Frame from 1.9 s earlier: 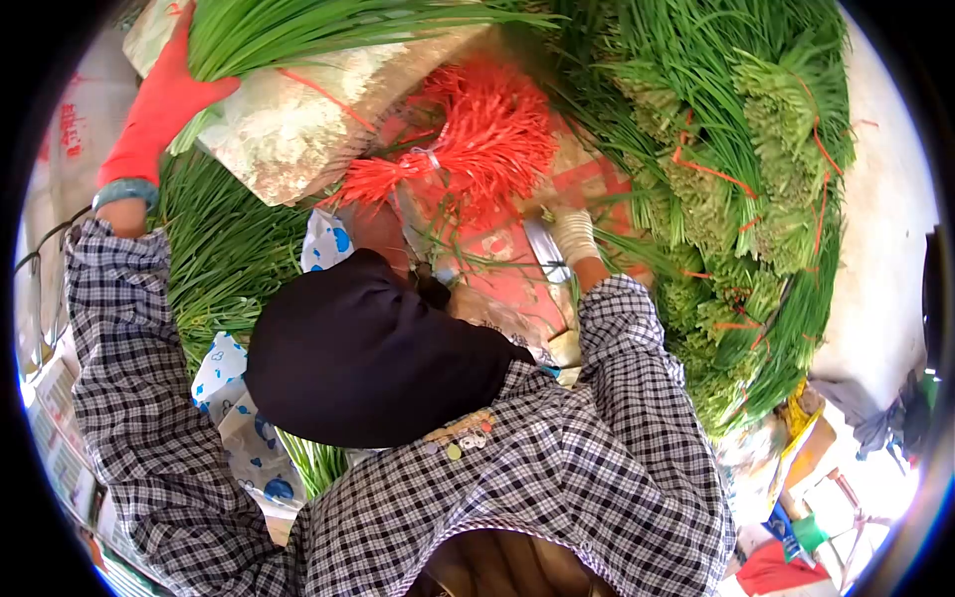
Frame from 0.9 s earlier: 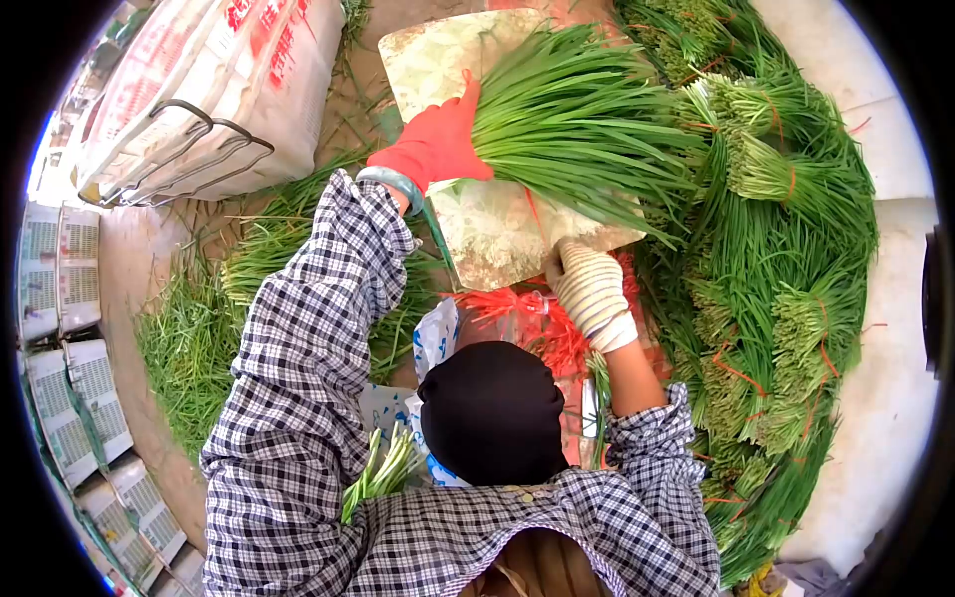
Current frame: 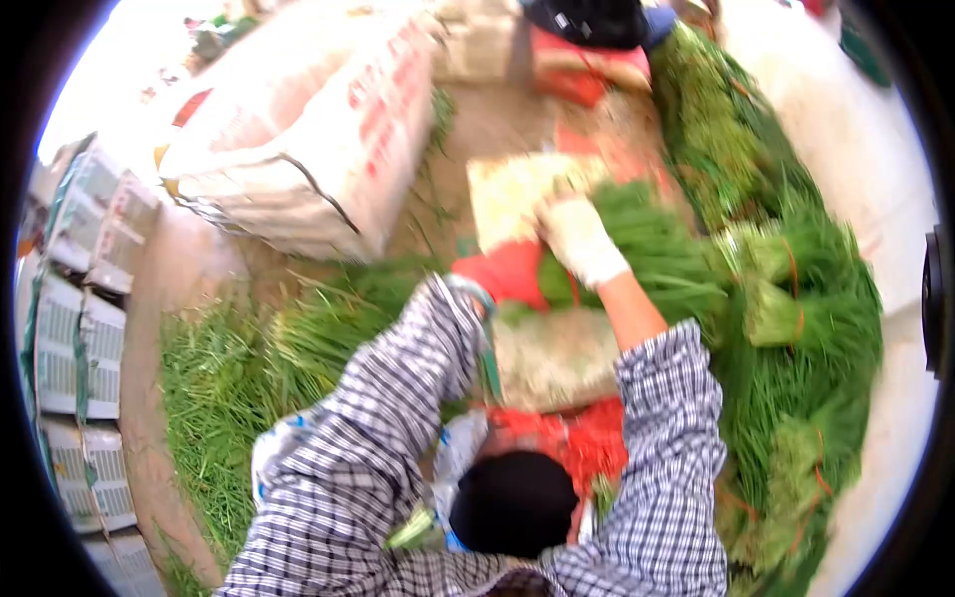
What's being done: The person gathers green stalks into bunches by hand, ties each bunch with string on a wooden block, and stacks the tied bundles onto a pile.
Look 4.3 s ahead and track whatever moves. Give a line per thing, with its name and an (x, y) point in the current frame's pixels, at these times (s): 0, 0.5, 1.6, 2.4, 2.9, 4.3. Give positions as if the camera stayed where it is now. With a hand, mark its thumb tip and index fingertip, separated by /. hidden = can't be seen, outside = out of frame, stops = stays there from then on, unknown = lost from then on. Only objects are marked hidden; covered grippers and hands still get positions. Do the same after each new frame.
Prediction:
bunch of green stalks: (627, 251) (610, 258) (620, 283) (615, 272) (611, 280) (605, 285)
red tying string: (575, 284) (575, 285) (577, 307) (576, 307) (590, 320) (586, 374)
left hand: (542, 310)/(539, 256) (561, 244)/(535, 216) (550, 243)/(549, 245) (546, 227)/(548, 230) (559, 223)/(572, 199) (559, 323)/(535, 242)
right hand: (548, 222)/(549, 219) (549, 231)/(556, 229) (563, 253)/(567, 252) (551, 252)/(556, 245) (557, 257)/(555, 249) (577, 351)/(571, 281)

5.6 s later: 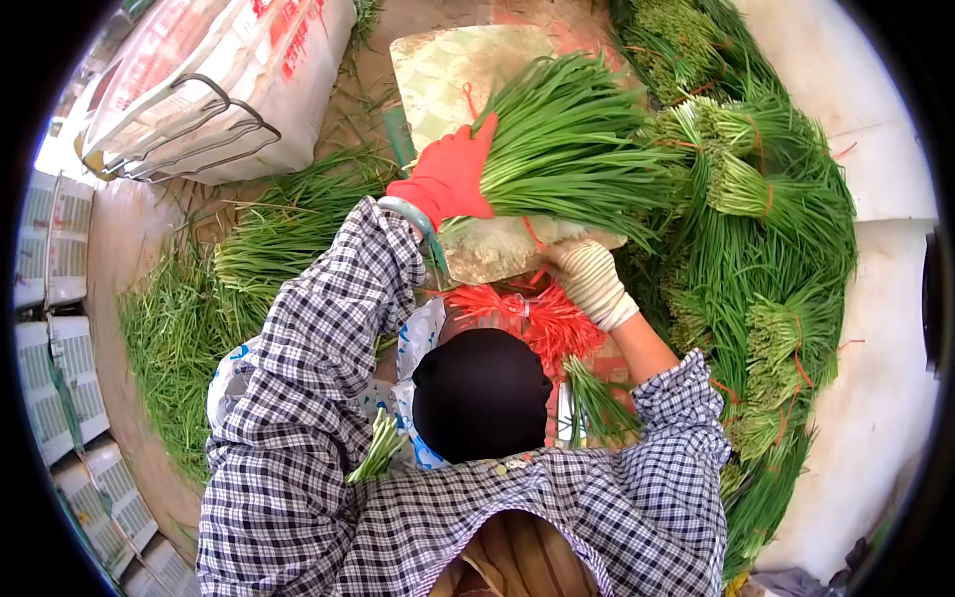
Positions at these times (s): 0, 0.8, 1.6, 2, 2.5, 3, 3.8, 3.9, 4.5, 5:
bunch of green stalks: (555, 149) (549, 132) (548, 140) (548, 136) (545, 137) (546, 137) (553, 142) (557, 141) (564, 158) (584, 114)
red tying string: (533, 234) (512, 159) (523, 179) (523, 176) (524, 178) (523, 176) (519, 170) (520, 171) (527, 177) (534, 183)
left hand: (486, 204)/(489, 115) (485, 178)/(477, 132) (478, 117)/(478, 117) (478, 121)/(479, 116) (476, 119)/(476, 118) (475, 95)/(480, 117) (515, 109)/(496, 96) (509, 179)/(485, 136) (517, 152)/(491, 105) (510, 141)/(511, 125)
right hand: (549, 266)/(543, 254) (479, 112)/(485, 108) (484, 119)/(497, 124) (483, 119)/(497, 123) (482, 119)/(500, 125) (483, 119)/(494, 121) (515, 113)/(504, 108) (496, 113)/(486, 110) (501, 145)/(507, 133) (558, 170)/(550, 147)

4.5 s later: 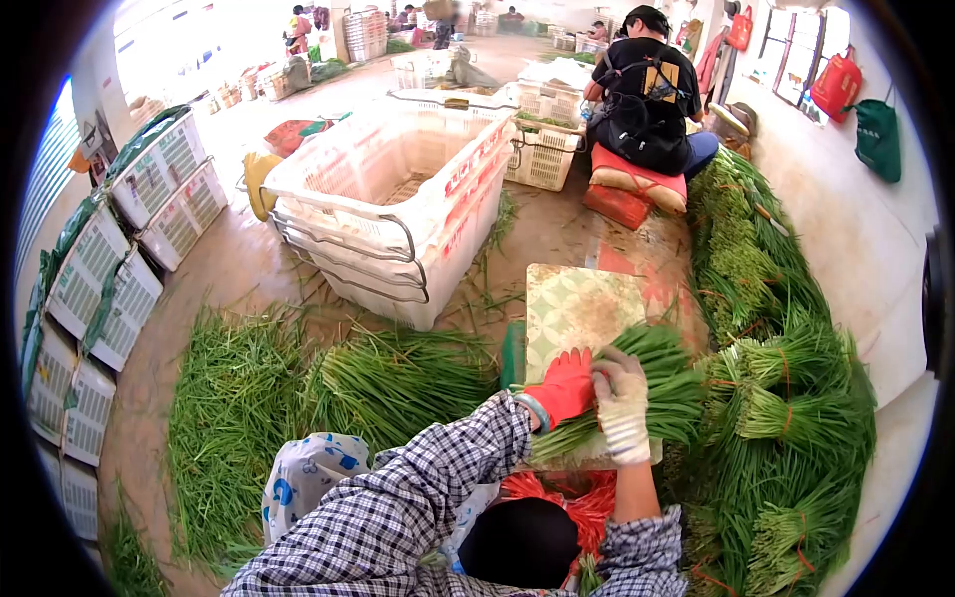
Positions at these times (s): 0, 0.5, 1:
bunch of green stalks: (630, 391) (650, 362) (669, 338)
left hand: (598, 381)/(590, 343) (599, 374)/(601, 362) (587, 357)/(595, 334)
right hand: (595, 377)/(600, 369) (624, 399)/(622, 382) (586, 400)/(602, 382)

